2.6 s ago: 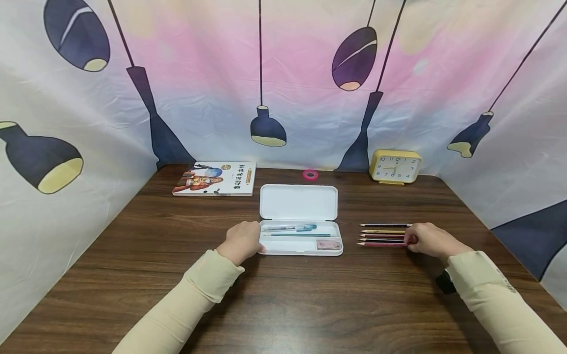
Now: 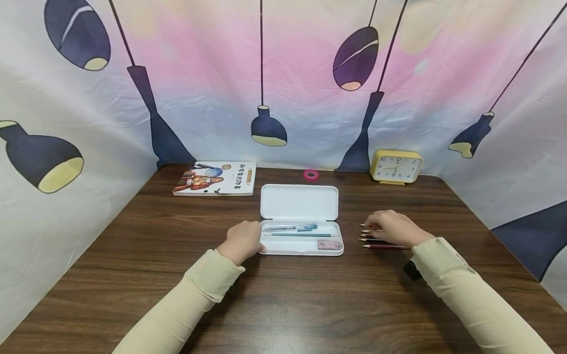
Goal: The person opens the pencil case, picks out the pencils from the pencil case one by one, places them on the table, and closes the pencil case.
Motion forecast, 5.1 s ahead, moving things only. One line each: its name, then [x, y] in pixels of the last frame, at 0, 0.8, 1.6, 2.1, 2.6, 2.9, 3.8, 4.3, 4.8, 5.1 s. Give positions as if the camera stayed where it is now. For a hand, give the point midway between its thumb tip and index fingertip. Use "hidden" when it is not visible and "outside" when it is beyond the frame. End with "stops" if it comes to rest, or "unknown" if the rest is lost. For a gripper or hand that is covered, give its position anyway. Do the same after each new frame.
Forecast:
light teal pencil: [304, 235] [304, 235] [304, 235] [302, 233] [303, 230] [304, 227] [311, 224] [317, 225] [326, 228] [331, 229]
right hand: [363, 232] [330, 229] [313, 233] [311, 234] [314, 235] [313, 232] [326, 228] [332, 231] [340, 232] [345, 235]

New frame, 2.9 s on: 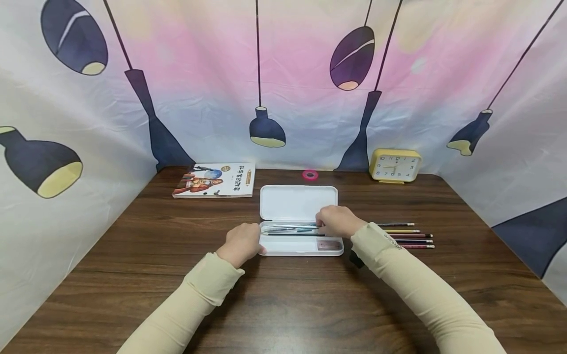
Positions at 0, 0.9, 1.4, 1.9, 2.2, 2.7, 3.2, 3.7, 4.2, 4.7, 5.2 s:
light teal pencil: [303, 227] [310, 225] [316, 226] [325, 228] [330, 230] [341, 233] [354, 236] [366, 240] [379, 242] [393, 249] [401, 253]
right hand: [313, 233] [325, 228] [332, 231] [339, 232] [344, 235] [356, 237] [367, 239] [378, 242] [390, 246] [404, 254] [411, 256]

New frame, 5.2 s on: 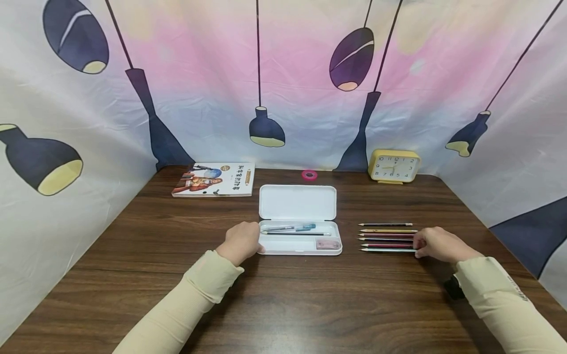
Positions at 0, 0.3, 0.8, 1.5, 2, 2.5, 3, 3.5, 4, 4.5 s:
right hand: [409, 256] [410, 256] [405, 251] [389, 246] [377, 244] [365, 244] [350, 242] [333, 237] [320, 234] [313, 235]

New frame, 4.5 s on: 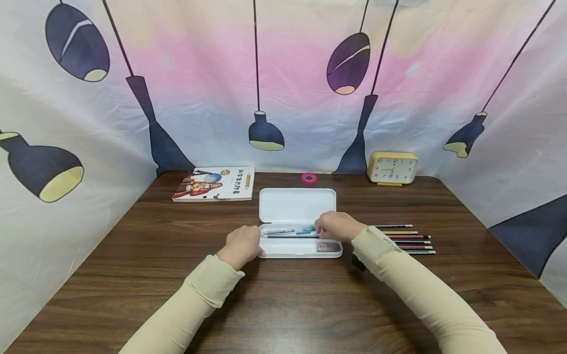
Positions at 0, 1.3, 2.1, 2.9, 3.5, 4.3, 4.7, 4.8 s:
dark green-black pencil: [298, 237] [301, 235] [311, 231] [325, 230] [338, 233] [352, 239] [363, 243] [366, 243]
right hand: [314, 237] [314, 236] [326, 231] [341, 233] [353, 236] [370, 244] [378, 247] [381, 247]

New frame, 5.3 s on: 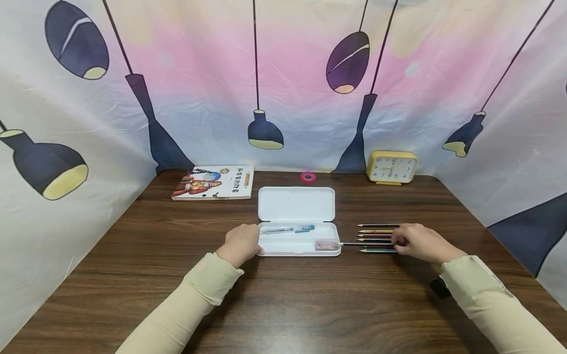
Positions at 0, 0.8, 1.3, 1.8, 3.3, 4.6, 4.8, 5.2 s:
dark green-black pencil: [374, 244] [384, 252] [393, 254] [399, 257] [378, 258] stops
right hand: [388, 247] [400, 253] [410, 259] [414, 260] [390, 242] [342, 219] [336, 215] [329, 204]

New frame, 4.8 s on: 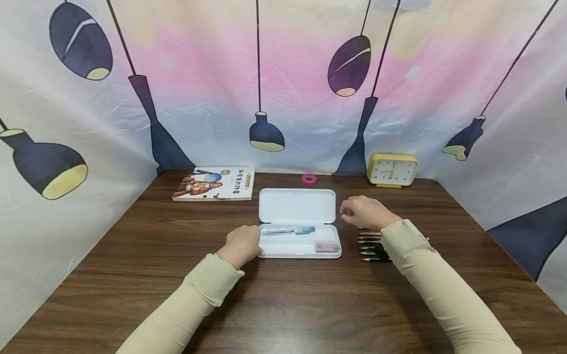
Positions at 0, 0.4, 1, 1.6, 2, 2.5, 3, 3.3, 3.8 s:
white plastic pencil case: [299, 225] [299, 225] [299, 225] [299, 225] [298, 230] [299, 239] [299, 239] [299, 239] hidden
right hand: [337, 217] [330, 205] [325, 191] [319, 194] [321, 204] [326, 228] [327, 240] [326, 247] unknown

